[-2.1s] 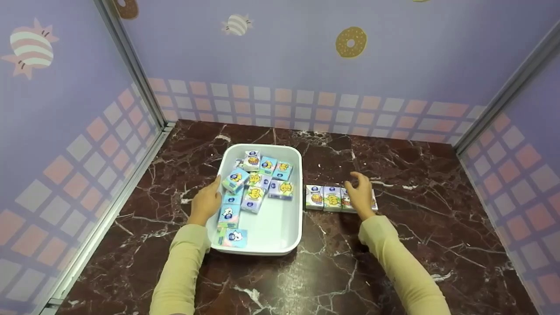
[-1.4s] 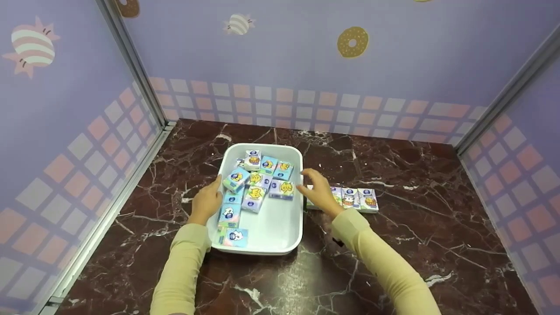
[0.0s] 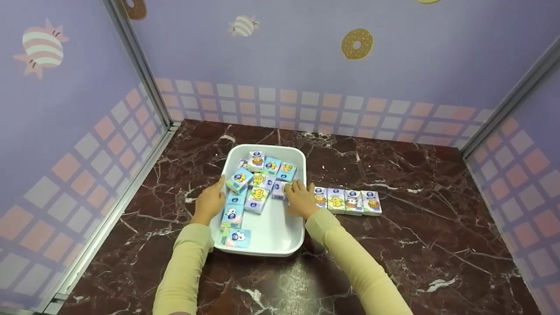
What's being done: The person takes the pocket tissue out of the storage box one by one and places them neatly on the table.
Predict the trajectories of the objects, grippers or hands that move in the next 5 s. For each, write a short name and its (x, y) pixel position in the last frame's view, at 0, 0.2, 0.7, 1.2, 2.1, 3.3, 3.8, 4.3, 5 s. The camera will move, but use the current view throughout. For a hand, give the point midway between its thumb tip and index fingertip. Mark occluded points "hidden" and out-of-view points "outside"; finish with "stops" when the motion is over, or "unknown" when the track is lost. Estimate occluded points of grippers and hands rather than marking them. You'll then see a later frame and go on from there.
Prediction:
purple tissue pack with yellow cartoon: (283, 190) (283, 190) (282, 192) (281, 195) (281, 194) (326, 172) (367, 172) (388, 185) (389, 196)
right hand: (285, 193) (285, 193) (285, 196) (280, 197) (280, 194) (324, 176) (362, 175) (382, 184) (385, 201)

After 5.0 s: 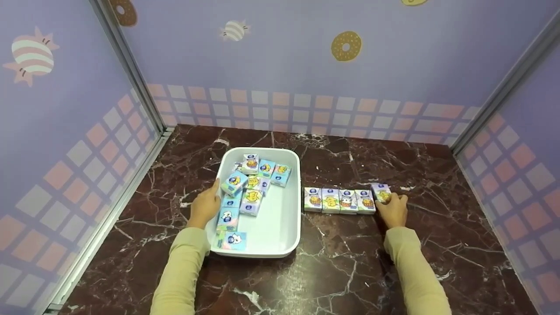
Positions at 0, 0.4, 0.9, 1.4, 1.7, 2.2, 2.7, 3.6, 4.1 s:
right hand: (378, 199) (378, 203) (379, 210) (381, 209) (381, 200) (338, 190) (299, 199) (250, 224) (237, 233)

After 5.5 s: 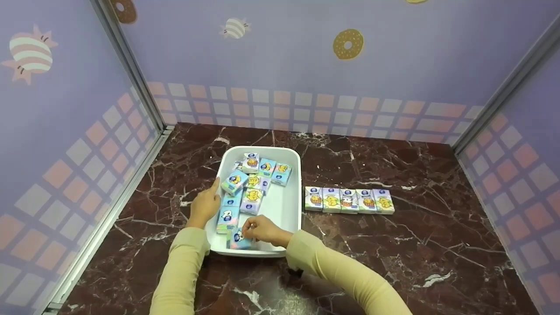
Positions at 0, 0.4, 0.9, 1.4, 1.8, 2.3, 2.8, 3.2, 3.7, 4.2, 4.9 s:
blue tissue pack with white cartoon: (241, 239) (252, 226) (265, 211) (288, 195) (315, 192) (343, 188) (366, 191) (385, 195) (401, 205) (406, 210) (405, 210)
right hand: (241, 231) (252, 215) (265, 196) (286, 179) (312, 174) (344, 175) (370, 177) (389, 181) (406, 189) (412, 195) (405, 201)

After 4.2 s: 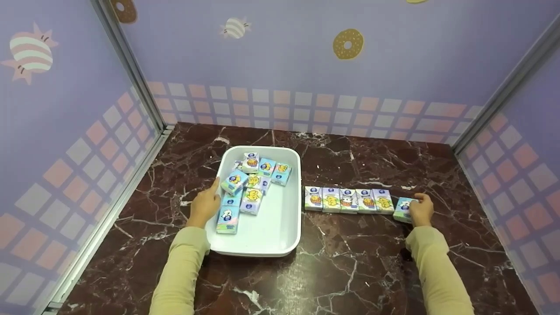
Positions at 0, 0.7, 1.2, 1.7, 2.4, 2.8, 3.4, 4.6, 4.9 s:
blue tissue pack with white cartoon: (406, 210) (405, 210) (404, 205) (400, 200) stops
right hand: (411, 195) (404, 201) (402, 201) (402, 202) (394, 197) (394, 198) (393, 192) (300, 192) (296, 197)

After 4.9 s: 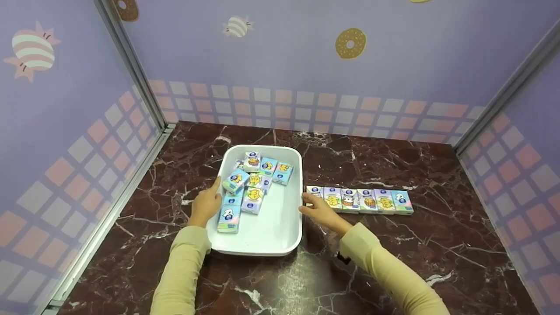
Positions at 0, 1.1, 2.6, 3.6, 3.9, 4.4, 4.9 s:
white plastic storage box: (257, 200) (257, 201) (261, 213) stops
left hand: (216, 181) (216, 182) (220, 193) (223, 183) stops
right hand: (297, 197) (297, 204) (303, 218) (285, 189) (271, 188) (261, 192) (264, 195)

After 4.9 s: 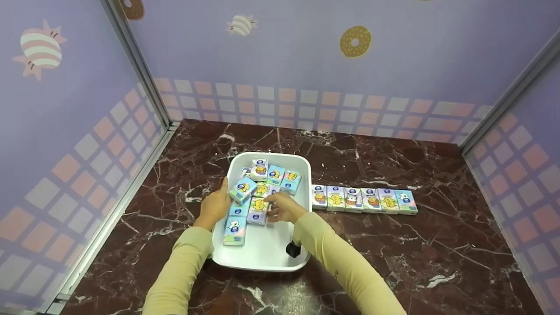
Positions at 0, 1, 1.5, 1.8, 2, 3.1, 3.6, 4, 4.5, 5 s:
purple tissue pack with yellow cartoon: (258, 211) (257, 213) (255, 232) (263, 220) (264, 215) (315, 187) (324, 204) (321, 221) stops
right hand: (267, 194) (256, 202) (256, 216) (261, 209) (263, 204) (315, 182) (328, 206) (326, 222) stops

